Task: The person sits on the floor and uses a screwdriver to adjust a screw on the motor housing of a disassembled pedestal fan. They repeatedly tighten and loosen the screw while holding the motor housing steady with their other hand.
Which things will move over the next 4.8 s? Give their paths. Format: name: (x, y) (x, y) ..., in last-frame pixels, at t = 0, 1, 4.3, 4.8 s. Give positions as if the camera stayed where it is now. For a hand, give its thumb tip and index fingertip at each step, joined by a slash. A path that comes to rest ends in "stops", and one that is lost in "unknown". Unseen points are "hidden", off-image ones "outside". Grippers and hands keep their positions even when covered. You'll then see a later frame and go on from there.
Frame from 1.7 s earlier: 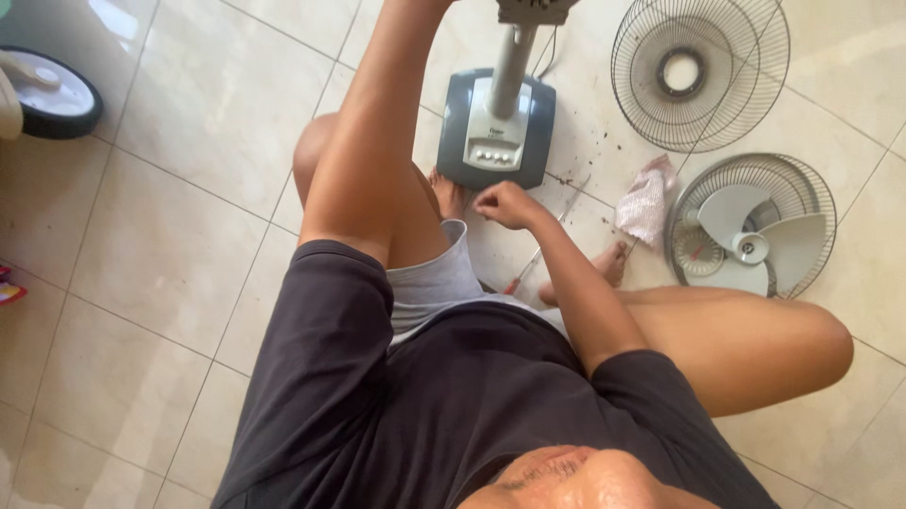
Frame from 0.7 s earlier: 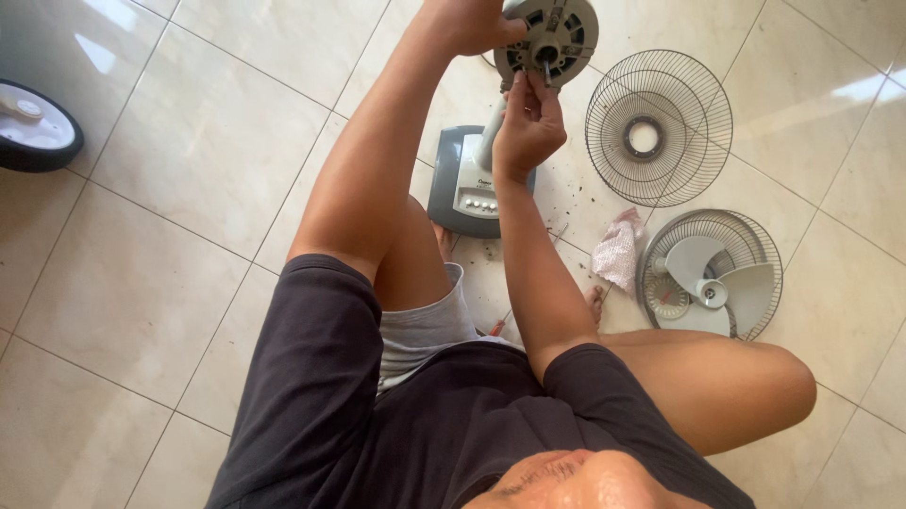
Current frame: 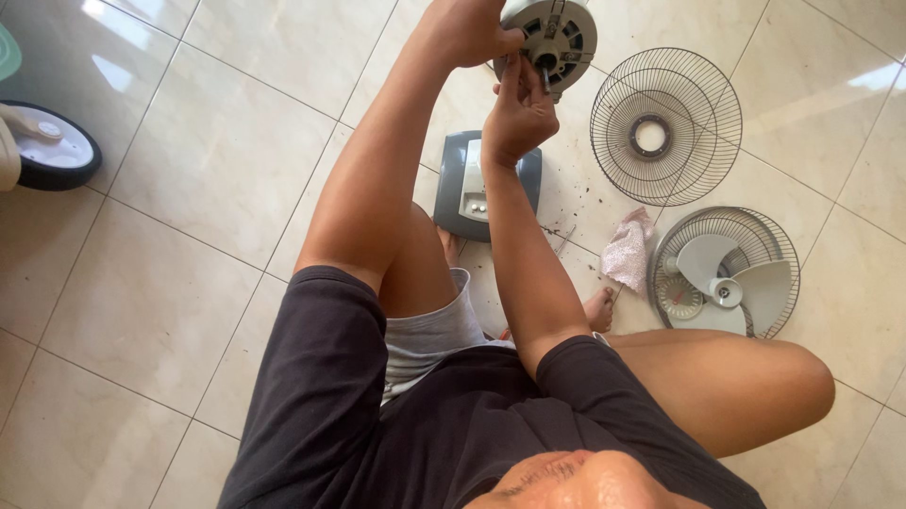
long screwdriver with orange handle: (508, 331) (508, 331) (538, 290) (596, 244)
left hand: (514, 32)/(512, 5) (518, 31)/(510, 7) (505, 36)/(494, 18) (508, 41)/(506, 8)
right hand: (511, 60)/(514, 59) (513, 58)/(517, 54) (528, 292)/(533, 299) (586, 250)/(583, 246)

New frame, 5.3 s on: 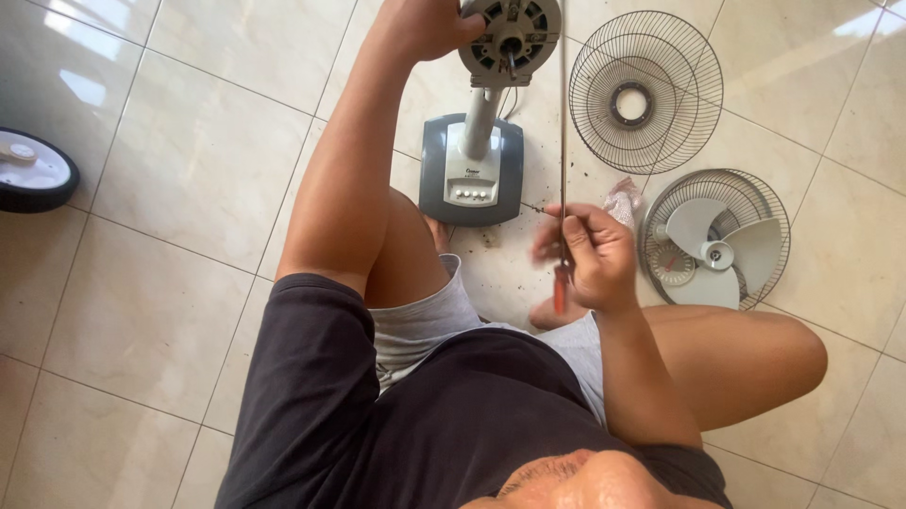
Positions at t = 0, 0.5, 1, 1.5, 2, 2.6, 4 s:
grey pedestal fan body with motor housing: (480, 117) (480, 118) (481, 117) (484, 119) (487, 119) (475, 91) (487, 95)
long screwdriver with orange handle: (563, 177) (623, 123) (545, 73) (528, 89) (516, 95) (522, 69) (535, 75)
left hand: (477, 19)/(465, 6) (475, 19)/(468, 5) (477, 35)/outside (479, 39)/outside (482, 34)/outside (495, 19)/outside (470, 12)/(450, 9)
right hand: (566, 220)/(550, 205) (616, 118)/(602, 127) (568, 31)/(526, 55) (568, 37)/(516, 56) (561, 46)/(513, 50) outside (511, 57)/(523, 67)

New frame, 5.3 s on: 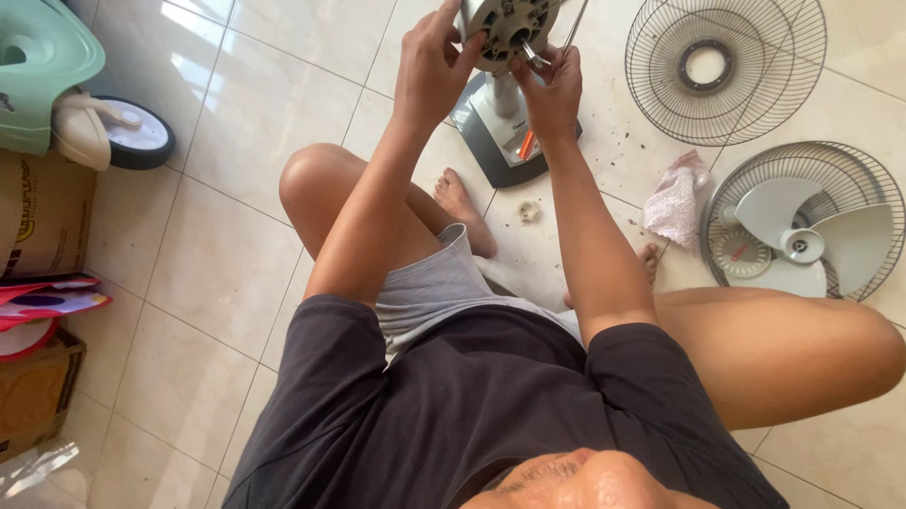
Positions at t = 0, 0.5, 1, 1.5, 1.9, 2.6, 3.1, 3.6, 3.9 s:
grey pedestal fan body with motor housing: (504, 88) (514, 82) (514, 82) (514, 82) (526, 79) (535, 88) stops
long screwdriver with orange handle: (561, 68) (628, 110) (560, 131) (602, 202) (599, 164) (608, 158) (607, 148) (602, 151) (600, 153)
left hand: (482, 36)/outside (490, 57)/(454, 14) (559, 89)/(578, 117) (498, 66)/(478, 26) (501, 58)/(500, 32) (512, 53)/(511, 37) stops
right hand: (511, 60)/(544, 62) (625, 99)/(614, 100) (586, 221)/(580, 206) (638, 259)/(633, 243) (665, 253)/(660, 231) (662, 234)/(660, 215) (663, 227)/(661, 208) (658, 227)/(655, 211) (654, 229)/(652, 211)

